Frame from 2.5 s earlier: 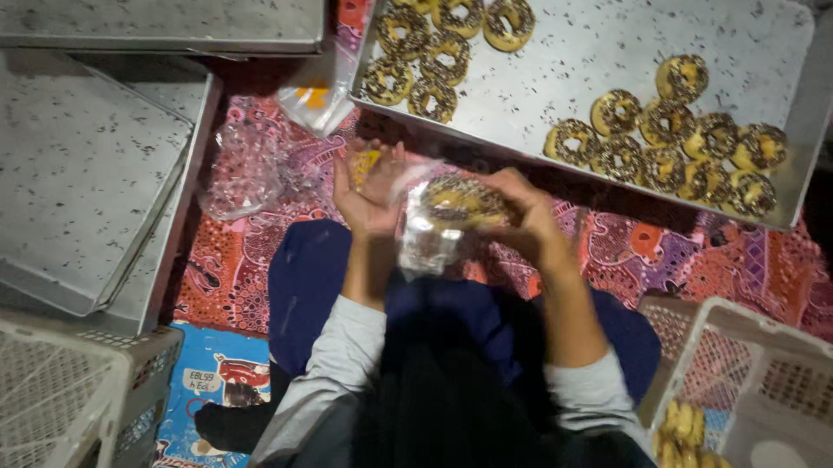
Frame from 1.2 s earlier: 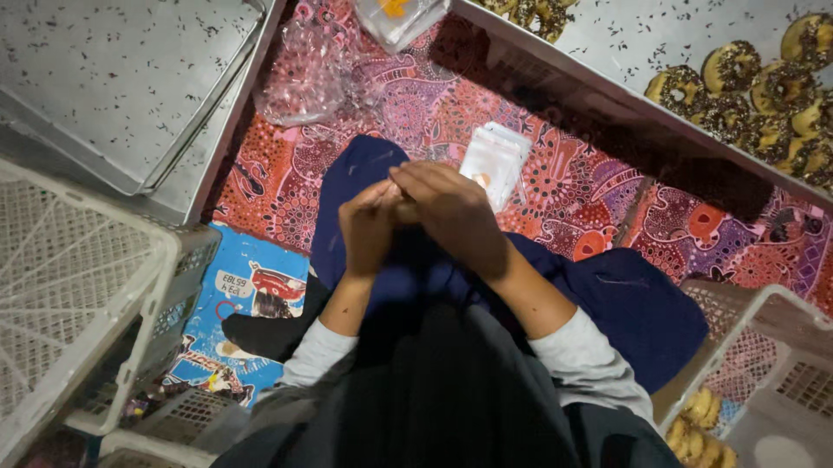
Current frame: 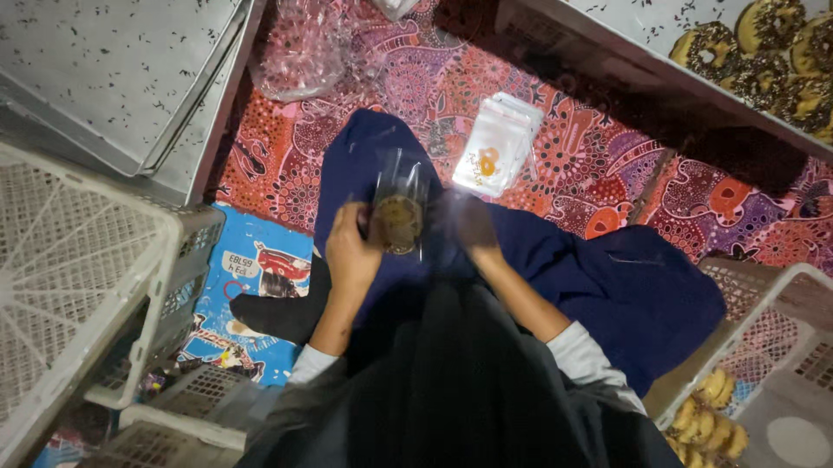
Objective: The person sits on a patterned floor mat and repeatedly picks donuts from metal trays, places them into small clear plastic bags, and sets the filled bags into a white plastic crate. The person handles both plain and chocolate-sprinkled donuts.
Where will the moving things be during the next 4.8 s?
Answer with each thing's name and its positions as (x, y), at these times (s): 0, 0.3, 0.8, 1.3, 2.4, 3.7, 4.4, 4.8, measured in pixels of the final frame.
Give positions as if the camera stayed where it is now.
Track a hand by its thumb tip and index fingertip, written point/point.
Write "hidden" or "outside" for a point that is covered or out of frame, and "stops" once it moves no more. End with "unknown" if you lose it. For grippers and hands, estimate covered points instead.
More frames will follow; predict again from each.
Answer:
chocolate-sprinkled donut: (397, 224) (401, 229) (444, 170) (585, 177) (576, 177) stops
chocolate-sprinkled donut: outside outside outside outside outside (459, 146) (410, 157) (389, 162)
small clear plastic bag with yellow logo: (400, 208) (401, 216) (443, 173) (585, 177) (576, 177) stops
small clear plastic bag with yellow logo: (495, 147) (495, 147) (495, 147) (504, 154) (502, 78) (452, 151) (411, 164) (396, 165)
left hand: (373, 214)/(368, 211) (376, 189)/(384, 189) (429, 191)/(426, 193) (520, 152)/(520, 144) (489, 56)/(483, 46) (445, 168)/(443, 153) (396, 173)/(397, 164) (390, 172)/(372, 153)
right hand: (442, 202)/(446, 192) (428, 191)/(425, 191) (475, 195)/(479, 182) (592, 167)/(619, 156) (567, 63)/(568, 51) (462, 166)/(459, 142) (413, 153)/(406, 126) (425, 190)/(421, 167)

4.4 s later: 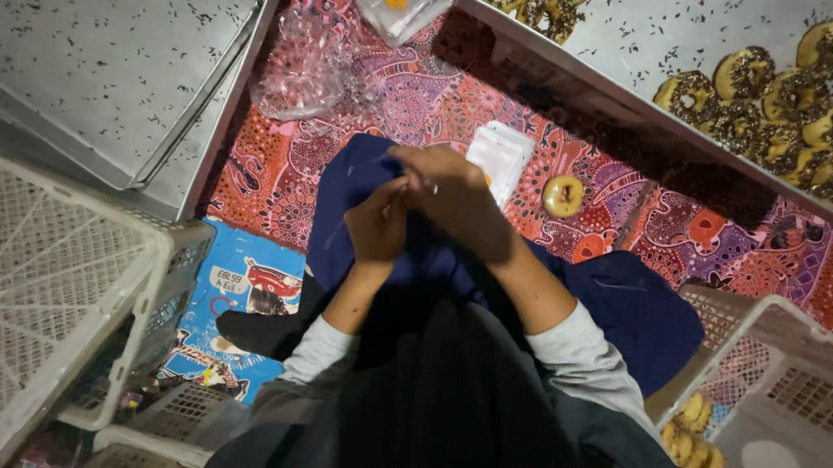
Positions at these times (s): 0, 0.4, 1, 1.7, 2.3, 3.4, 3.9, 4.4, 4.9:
chocolate-sprinkled donut: (416, 177) (394, 180) (384, 228) (404, 197) (575, 205) (583, 206) stops
chocolate-sprinkled donut: outside outside outside outside outside outside outside (536, 122) (538, 93)
small clear plastic bag with yellow logo: (414, 182) (397, 180) (381, 210) (399, 198) (574, 205) (583, 206) stops
small clear plastic bag with yellow logo: (496, 162) (496, 162) (496, 162) (496, 162) (511, 174) (591, 107) (483, 62) (490, 57) (592, 66)
left hand: (399, 190)/(400, 180) (393, 189)/(376, 169) (366, 205)/(352, 216) (379, 196)/(377, 210) (490, 175)/(497, 164) (529, 151)/(518, 117) (419, 60)/(442, 60) (423, 62)/(457, 45) (542, 121)/(534, 83)
right hand: (419, 172)/(414, 145) (424, 207)/(421, 184) (423, 214)/(418, 215) (431, 205)/(434, 193) (593, 192)/(617, 182) (538, 161)/(548, 135) (585, 28)/outside (557, 139)/(575, 91) (548, 128)/(580, 80)

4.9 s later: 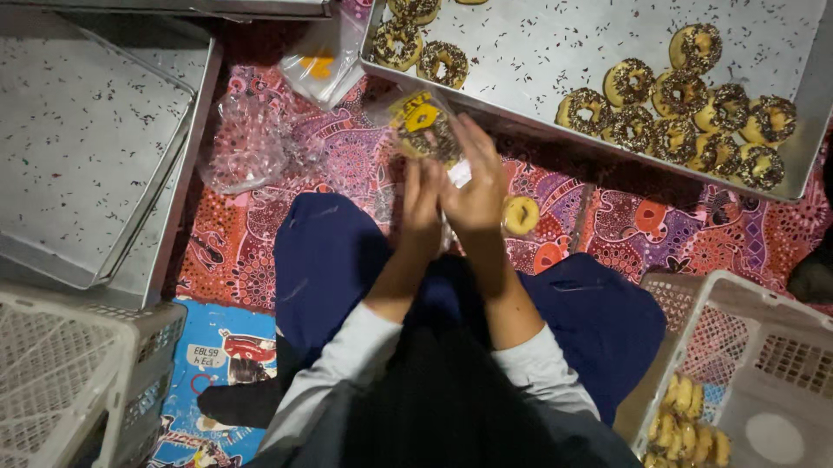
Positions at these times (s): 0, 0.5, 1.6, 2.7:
chocolate-sprinkled donut: (428, 137) (339, 267) (342, 275) (511, 216)
small clear plastic bag with yellow logo: (419, 125) (333, 264) (336, 266) (512, 217)
left hand: (421, 166)/(416, 131) (316, 254)/(320, 246) (304, 254)/(316, 248) (500, 223)/(494, 212)
right hand: (437, 168)/(452, 123) (352, 259)/(348, 251) (359, 255)/(349, 249) (515, 214)/(525, 203)

